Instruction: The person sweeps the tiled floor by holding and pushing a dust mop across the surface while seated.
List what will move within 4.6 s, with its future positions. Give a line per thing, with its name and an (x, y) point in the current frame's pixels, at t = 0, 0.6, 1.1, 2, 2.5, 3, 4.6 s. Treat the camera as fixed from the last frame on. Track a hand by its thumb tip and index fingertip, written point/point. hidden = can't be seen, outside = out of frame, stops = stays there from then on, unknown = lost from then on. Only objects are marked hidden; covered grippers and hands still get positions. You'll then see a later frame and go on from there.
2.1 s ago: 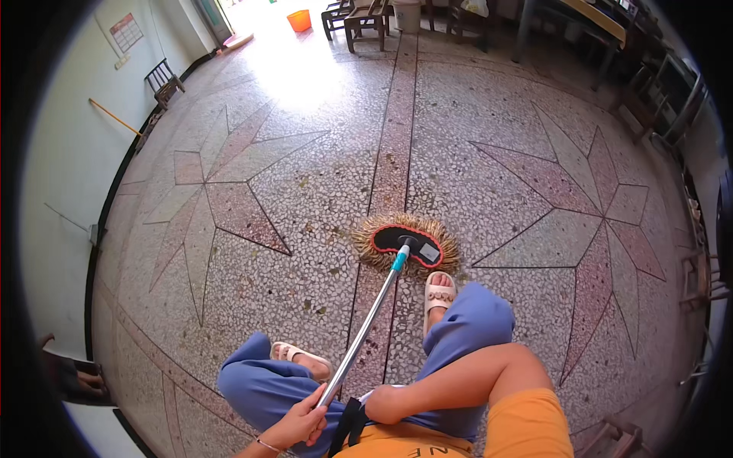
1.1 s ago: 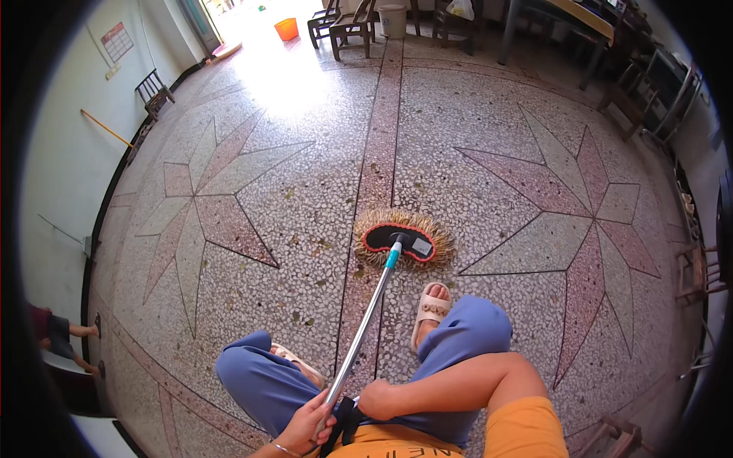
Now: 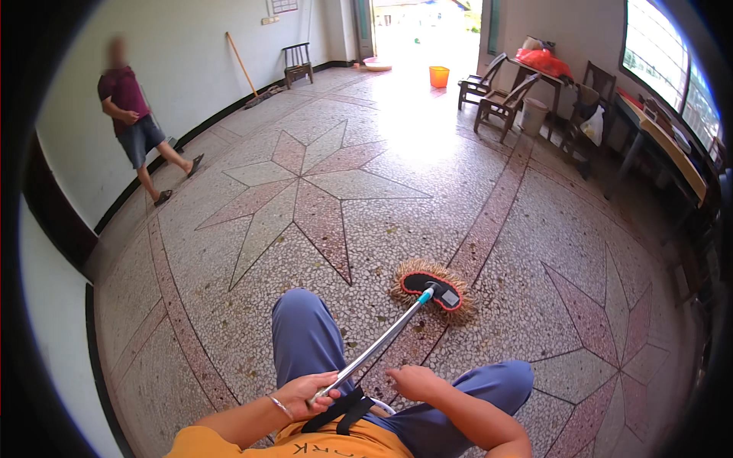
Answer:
dust mop with metal handle: (425, 297) (418, 251) (410, 261) (428, 216) (403, 259) (401, 206) (367, 256)
left hand: (334, 378)/(342, 378) (404, 333)/(410, 341) (386, 376)/(397, 375) (392, 328)/(405, 315) (380, 366)/(400, 354) (389, 336)/(401, 323) (381, 363)/(398, 351)
right hand: (395, 386)/(393, 377) (404, 357)/(415, 342) (387, 387)/(402, 367) (421, 298)/(435, 289) (449, 375)/(460, 357) (410, 287)/(421, 274) (439, 364)/(443, 345)

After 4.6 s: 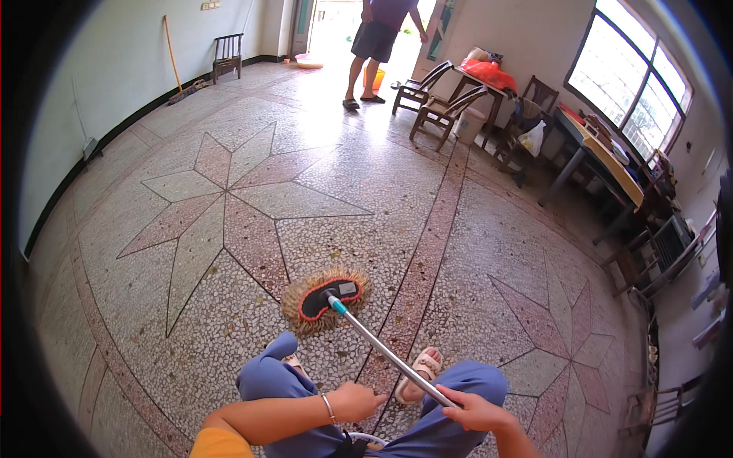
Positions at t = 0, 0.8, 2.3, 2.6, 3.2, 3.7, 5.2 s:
dust mop with metal handle: (338, 306) (295, 271) (271, 298) (232, 256) (266, 302) (202, 254) (248, 297)
left hand: (374, 414)/(385, 397) (365, 391)/(368, 386) (363, 388)/(369, 379) (345, 369)/(346, 366) (353, 388)/(355, 383) (355, 367)/(358, 365) (363, 374)/(366, 370)
right hand: (442, 409)/(437, 388) (376, 367)/(375, 345) (403, 370)/(396, 348) (320, 319)/(316, 300) (418, 351)/(406, 333) (288, 305)/(283, 288) (398, 316)/(390, 304)

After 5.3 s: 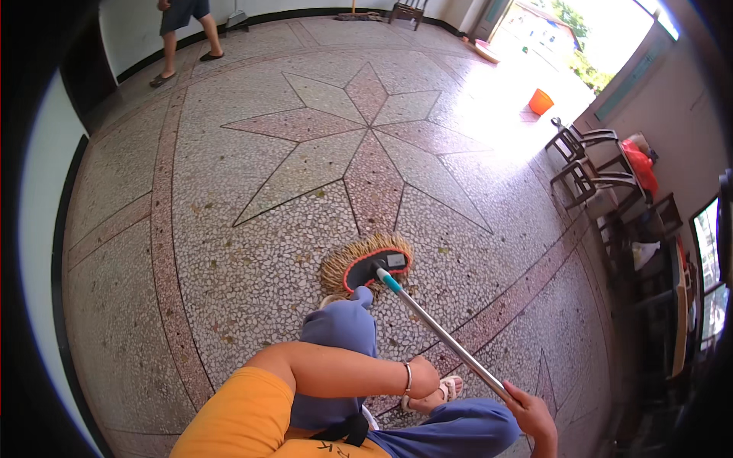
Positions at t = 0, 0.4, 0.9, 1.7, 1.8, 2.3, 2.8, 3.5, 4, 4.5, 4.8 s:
dust mop with metal handle: (391, 282) (440, 325) (467, 228) (433, 252) (432, 229) (425, 256) (419, 241) (443, 283) (463, 336) (501, 246) (495, 280)
left hand: (420, 390)/(422, 387) (421, 412)/(422, 407) (429, 381)/(432, 377) (402, 399)/(415, 393) (399, 388)/(408, 383) (408, 389)/(411, 384) (405, 407)/(406, 401) (436, 398)/(435, 394) (429, 394)/(430, 391) (444, 380)/(447, 376) (448, 372)/(455, 365)
right hand: (510, 400)/(511, 385) outside/(478, 447) (460, 328)/(469, 315) (446, 378)/(455, 357) (446, 344)/(453, 325) (445, 389)/(451, 371) (434, 373)/(442, 351) (483, 417)/(488, 401) outside/(458, 453) (497, 333)/(504, 323) (504, 396)/(512, 379)

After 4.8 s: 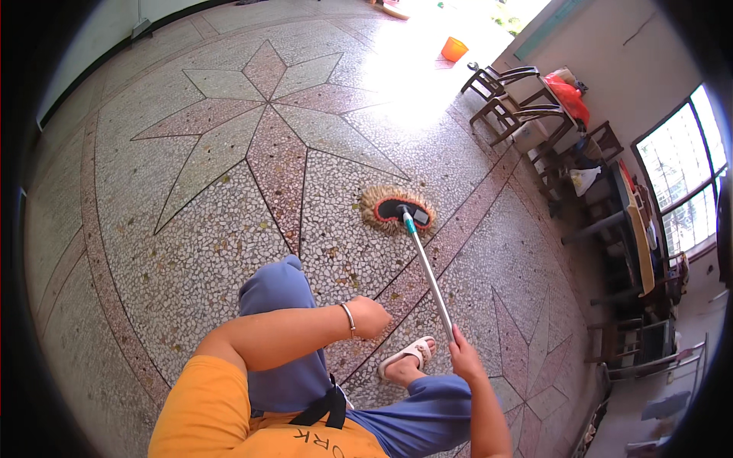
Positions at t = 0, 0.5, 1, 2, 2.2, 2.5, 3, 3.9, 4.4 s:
dust mop with metal handle: (410, 226) (414, 242) (422, 203) (434, 208) (432, 247) (437, 266) (463, 234) (426, 312) (488, 276)
left hand: (377, 330)/(384, 321) (367, 359)/(376, 351) (387, 334)/(396, 327) (391, 304)/(387, 293) (376, 321)/(382, 306) (387, 342)/(401, 327) (382, 312)/(391, 291) (295, 383)/(303, 362) (412, 314)/(412, 304)
right hand: (452, 344)/(456, 325) (442, 364)/(446, 346) (424, 304)/(432, 292) (426, 304)/(433, 295) (436, 373)/(440, 361) (413, 387)/(420, 372) (417, 299)/(423, 293) (361, 385)/(353, 373) (365, 374)/(361, 369)

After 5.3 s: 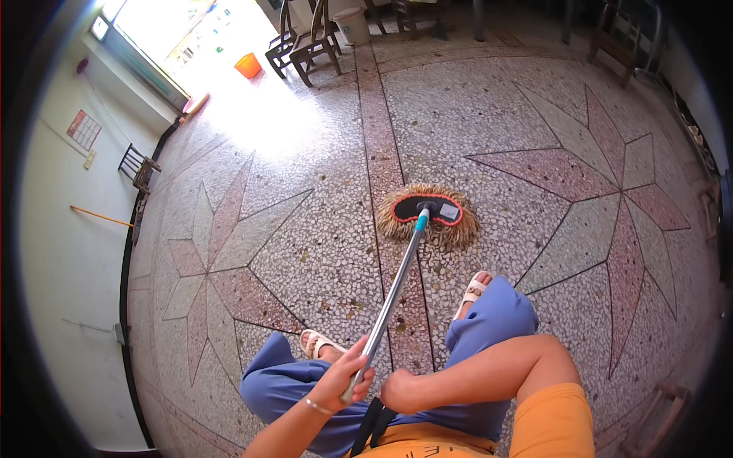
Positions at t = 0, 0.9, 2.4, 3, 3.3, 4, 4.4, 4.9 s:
dust mop with metal handle: (421, 222) (355, 268) (294, 200) (294, 281) (283, 247) (280, 275) (266, 265) (249, 260)
left hand: (366, 358)/(368, 339) (326, 418)/(336, 404) (303, 258)/(311, 267) (282, 406)/(298, 400) (280, 331)/(287, 340) (306, 390)/(318, 392) (296, 345)/(309, 354) (289, 331)/(300, 336)
right hand: (407, 406)/(403, 401) (398, 402)/(398, 397) (384, 387)/(385, 382) (379, 410)/(386, 402) (379, 398)/(382, 391) (374, 398)/(367, 393) (374, 372)/(376, 369) (368, 332)/(361, 331)

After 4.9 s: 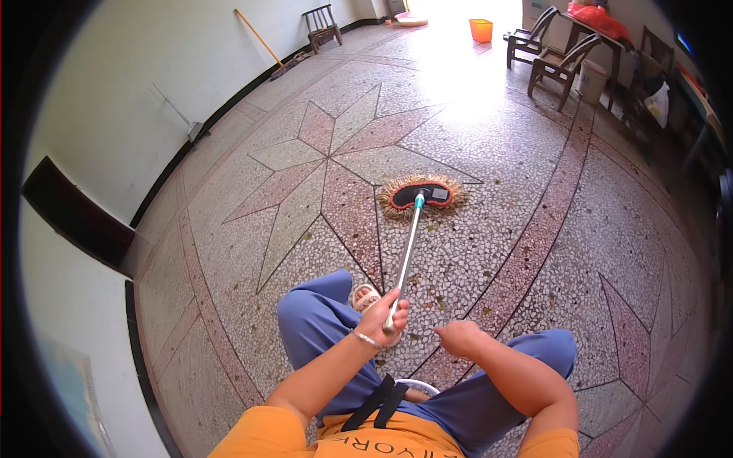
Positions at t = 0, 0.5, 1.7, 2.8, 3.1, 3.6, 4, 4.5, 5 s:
dust mop with metal handle: (419, 203) (375, 255) (361, 219) (322, 220) (312, 194) (324, 237) (314, 214) (330, 247) (304, 205)
left hand: (394, 287)/(401, 300) (342, 372)/(350, 373) (361, 340)/(369, 339) (349, 314)/(355, 317) (353, 242)/(357, 247) (367, 348)/(374, 351) (380, 276)/(387, 283) (413, 340)/(423, 349) (348, 414)/(347, 414)
right hand: (447, 341)/(438, 333) (415, 378)/(404, 363) (410, 314)/(405, 310) (405, 301)/(393, 296) (411, 293)/(403, 287) (402, 305)/(391, 294) (388, 286)/(383, 270) (442, 338)/(439, 318) (367, 267)/(369, 254)

